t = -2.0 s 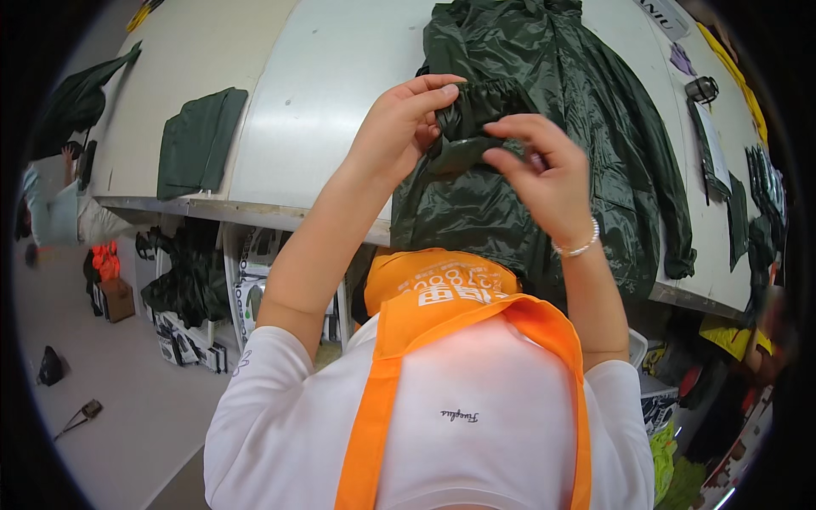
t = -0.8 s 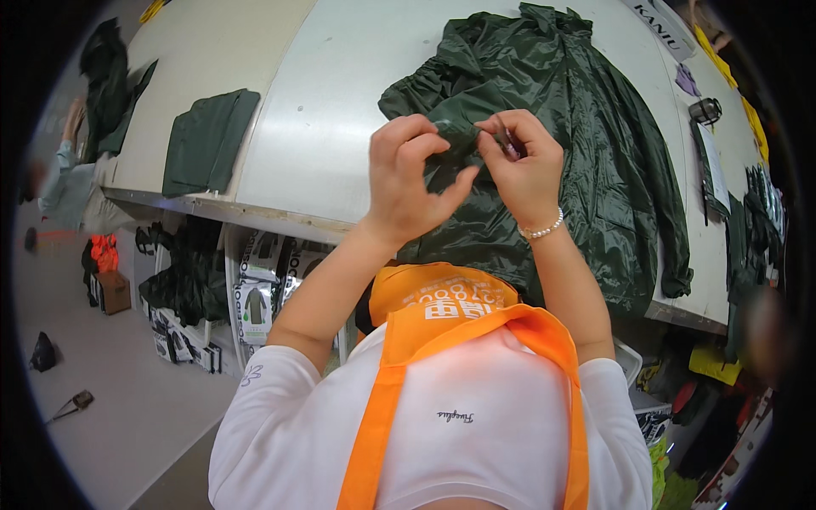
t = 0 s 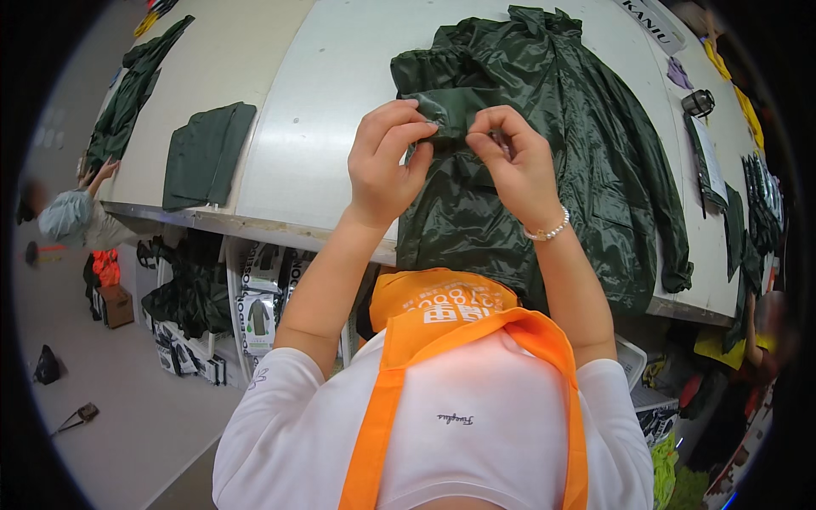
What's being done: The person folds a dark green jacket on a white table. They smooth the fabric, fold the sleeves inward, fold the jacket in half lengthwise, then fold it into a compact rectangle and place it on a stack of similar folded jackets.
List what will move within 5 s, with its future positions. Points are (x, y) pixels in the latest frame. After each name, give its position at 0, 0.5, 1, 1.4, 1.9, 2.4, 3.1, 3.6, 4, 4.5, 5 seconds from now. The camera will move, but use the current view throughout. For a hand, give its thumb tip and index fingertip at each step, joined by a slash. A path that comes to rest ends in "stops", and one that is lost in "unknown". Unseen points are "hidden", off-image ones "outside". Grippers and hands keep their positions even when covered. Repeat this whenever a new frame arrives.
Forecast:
small thread snips: (502, 143) (498, 132) (490, 136) (467, 140) (467, 136) (482, 142) (490, 141) (492, 153) (531, 152) (492, 203) (522, 122)
left hand: (422, 137)/(428, 130) (427, 138)/(424, 131) (415, 128)/(398, 125) (418, 134)/(402, 131) (422, 133)/(404, 129) (430, 138)/(427, 144) (446, 140)/(437, 142) (449, 152)/(439, 150) (445, 147)/(434, 143) (404, 108)/(387, 109) (397, 111)/(390, 84)
right hand: (468, 144)/(475, 135) (464, 136)/(466, 132) (480, 144)/(483, 128) (461, 150)/(464, 136) (458, 146)/(462, 128) (477, 152)/(484, 136) (487, 155)/(495, 138) (490, 165)/(496, 150) (495, 160)/(504, 131) (470, 205)/(484, 208) (509, 108)/(509, 96)

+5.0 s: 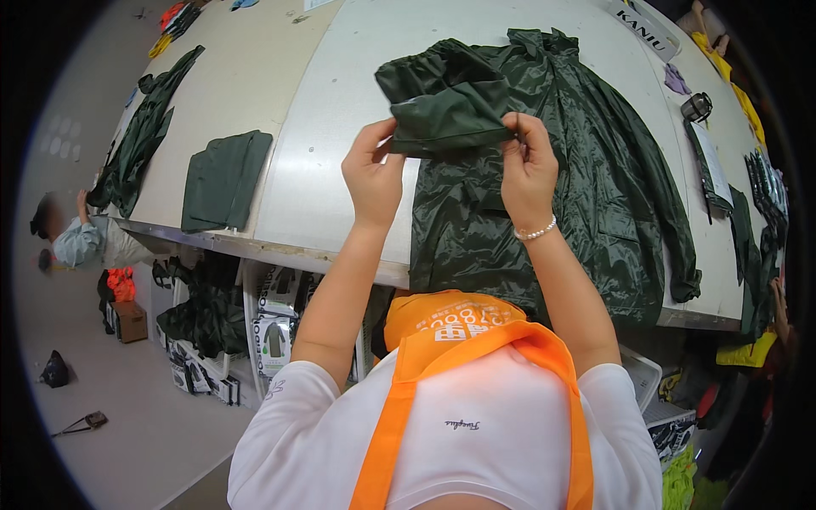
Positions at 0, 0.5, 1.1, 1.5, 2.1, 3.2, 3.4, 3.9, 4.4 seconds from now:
dark green rain jacket: (555, 166) (547, 163) (546, 175) (551, 165) (556, 159) (551, 165) (551, 163) (551, 162) (547, 192)
small thread snips: (522, 147) (521, 240) (630, 169) (546, 196) (555, 184) (516, 212) (507, 211) (494, 219) (582, 259)
left hand: (406, 141)/(399, 117) (445, 208)/(400, 195) (457, 150)/(451, 163) (473, 208)/(442, 205) (511, 252)/(478, 190) (465, 235)/(450, 237) (467, 234)/(455, 235) (460, 234)/(455, 234) (269, 246)/(245, 230)
right hand: (509, 134)/(508, 123) (514, 245)/(505, 236) (604, 159)/(600, 166) (536, 210)/(504, 175) (534, 184)/(523, 164) (509, 227)/(517, 205) (511, 224)/(514, 201) (492, 230)/(500, 212) (582, 265)/(583, 252)

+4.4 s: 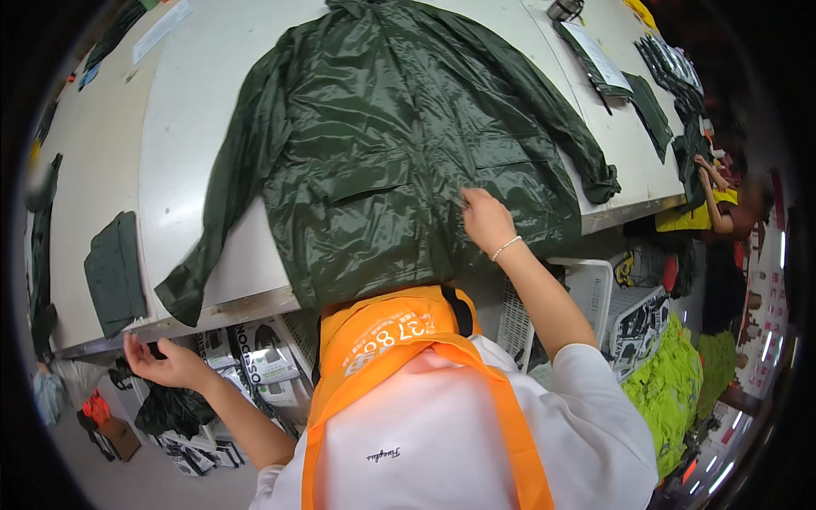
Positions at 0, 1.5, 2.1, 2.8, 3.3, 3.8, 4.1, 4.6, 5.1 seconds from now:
dark green rain jacket: (408, 147) (408, 147) (417, 146) (427, 143) (424, 142) (444, 143) (447, 140) (414, 139) (433, 141)
small thread snips: (464, 201) (528, 145) (517, 112) (542, 140) (536, 148) (626, 160) (616, 183) (623, 185) (613, 175)
left hand: (155, 336)/(129, 334) (444, 159)/(446, 141) (446, 159)/(444, 142) (522, 145)/(520, 141) (523, 142)/(522, 139) (463, 255)/(453, 271) (529, 204)/(521, 208) (571, 162)/(561, 154) (587, 181)/(584, 169)
right hand: (467, 208)/(463, 193) (532, 150)/(524, 136) (512, 121)/(524, 128) (545, 143)/(546, 139) (540, 153)/(544, 149) (618, 154)/(621, 150) (604, 182)/(602, 187) (607, 192)/(607, 171) (599, 178)/(600, 165)

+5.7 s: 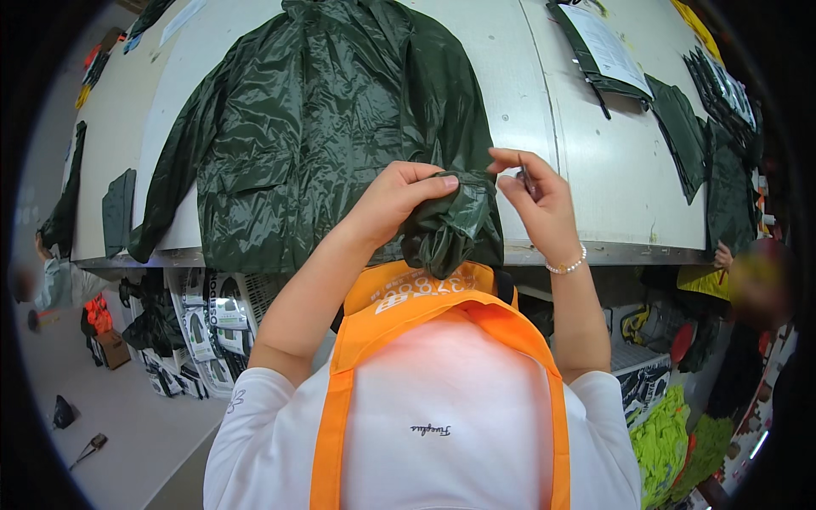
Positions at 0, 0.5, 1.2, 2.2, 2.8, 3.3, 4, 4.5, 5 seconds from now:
small thread snips: (528, 182) (510, 198) (503, 194) (522, 185) (535, 199) (499, 202) (540, 200) (552, 221) (563, 239)
left hand: (452, 182)/(464, 190) (471, 213)/(466, 201) (469, 194)/(468, 185) (460, 189)/(466, 172) (460, 183)/(461, 176) (453, 195)/(452, 201) (453, 173)/(442, 166) (463, 134)/(444, 141) (497, 188)/(501, 184)
right hand: (497, 177)/(493, 161) (485, 193)/(489, 189) (492, 196)/(501, 187) (490, 207)/(490, 185) (501, 206)/(519, 189) (497, 211)/(502, 203) (503, 228)/(514, 175) (502, 187)/(520, 187) (629, 176)/(619, 168)

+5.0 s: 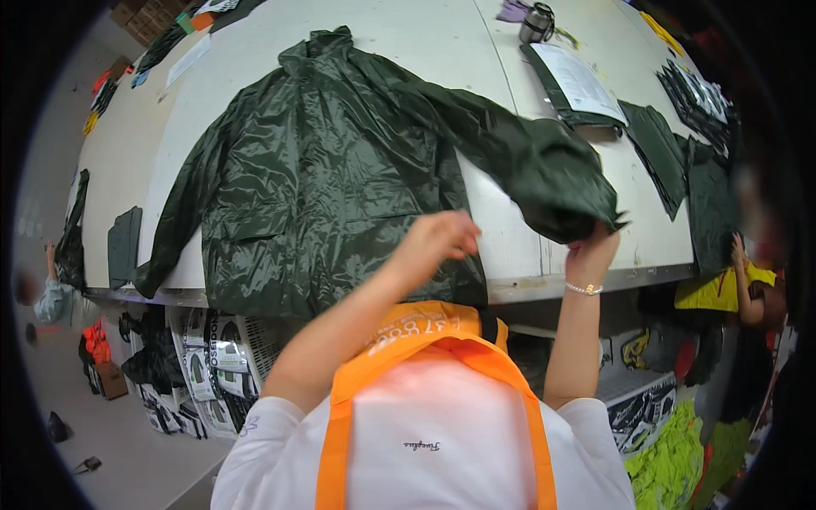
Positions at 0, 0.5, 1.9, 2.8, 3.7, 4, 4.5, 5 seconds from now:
dark green rain jacket: (329, 185) (343, 186) (342, 191) (333, 184) (302, 157) (303, 164) (302, 170) (288, 151)
small thread snips: (533, 273) (544, 287) (578, 293) hidden (390, 118) (378, 231) (311, 280) (343, 233)
left hand: (470, 232)/(475, 229) (502, 183)/(489, 172) (521, 207)/(524, 211) (339, 236)/(332, 241) (278, 128)/(263, 110) (297, 220)/(288, 190) (286, 239)/(300, 221) (312, 228)/(317, 222)
right hand: (597, 206)/(588, 200) (523, 267)/(541, 241) (566, 278)/(566, 279) (615, 309)/(621, 311) (385, 117)/(389, 99) (382, 226)/(373, 199) (312, 280)/(309, 269) (322, 231)/(326, 236)

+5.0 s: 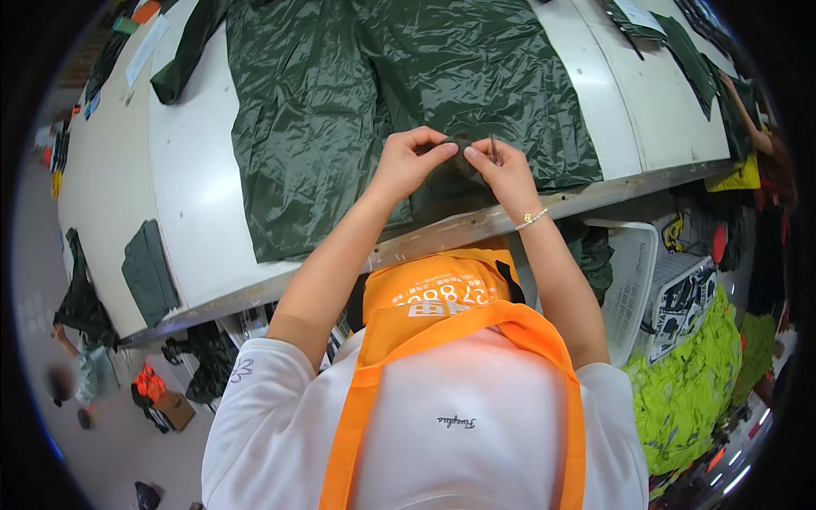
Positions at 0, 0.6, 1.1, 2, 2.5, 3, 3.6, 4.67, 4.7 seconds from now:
dark green rain jacket: (389, 64) (380, 61) (379, 60) (373, 73) (366, 70) (360, 68) (371, 69) (446, 33) (446, 33)
small thread snips: (493, 150) (465, 125) (465, 118) (456, 184) (432, 187) (414, 171) (404, 171) (642, 73) (638, 68)
left hand: (454, 151)/(452, 143) (443, 117)/(444, 115) (446, 123)/(447, 118) (386, 203)/(381, 198) (374, 204)/(373, 202) (369, 191)/(361, 183) (370, 180)/(367, 171) (481, 166)/(457, 128) (479, 176)/(454, 138)
right hand: (467, 152)/(468, 158) (459, 131)/(466, 115) (456, 124)/(464, 115) (439, 193)/(454, 189) (411, 193)/(417, 185) (410, 183)/(414, 167) (390, 177)/(396, 164) (644, 76)/(648, 70) (643, 71)/(647, 66)

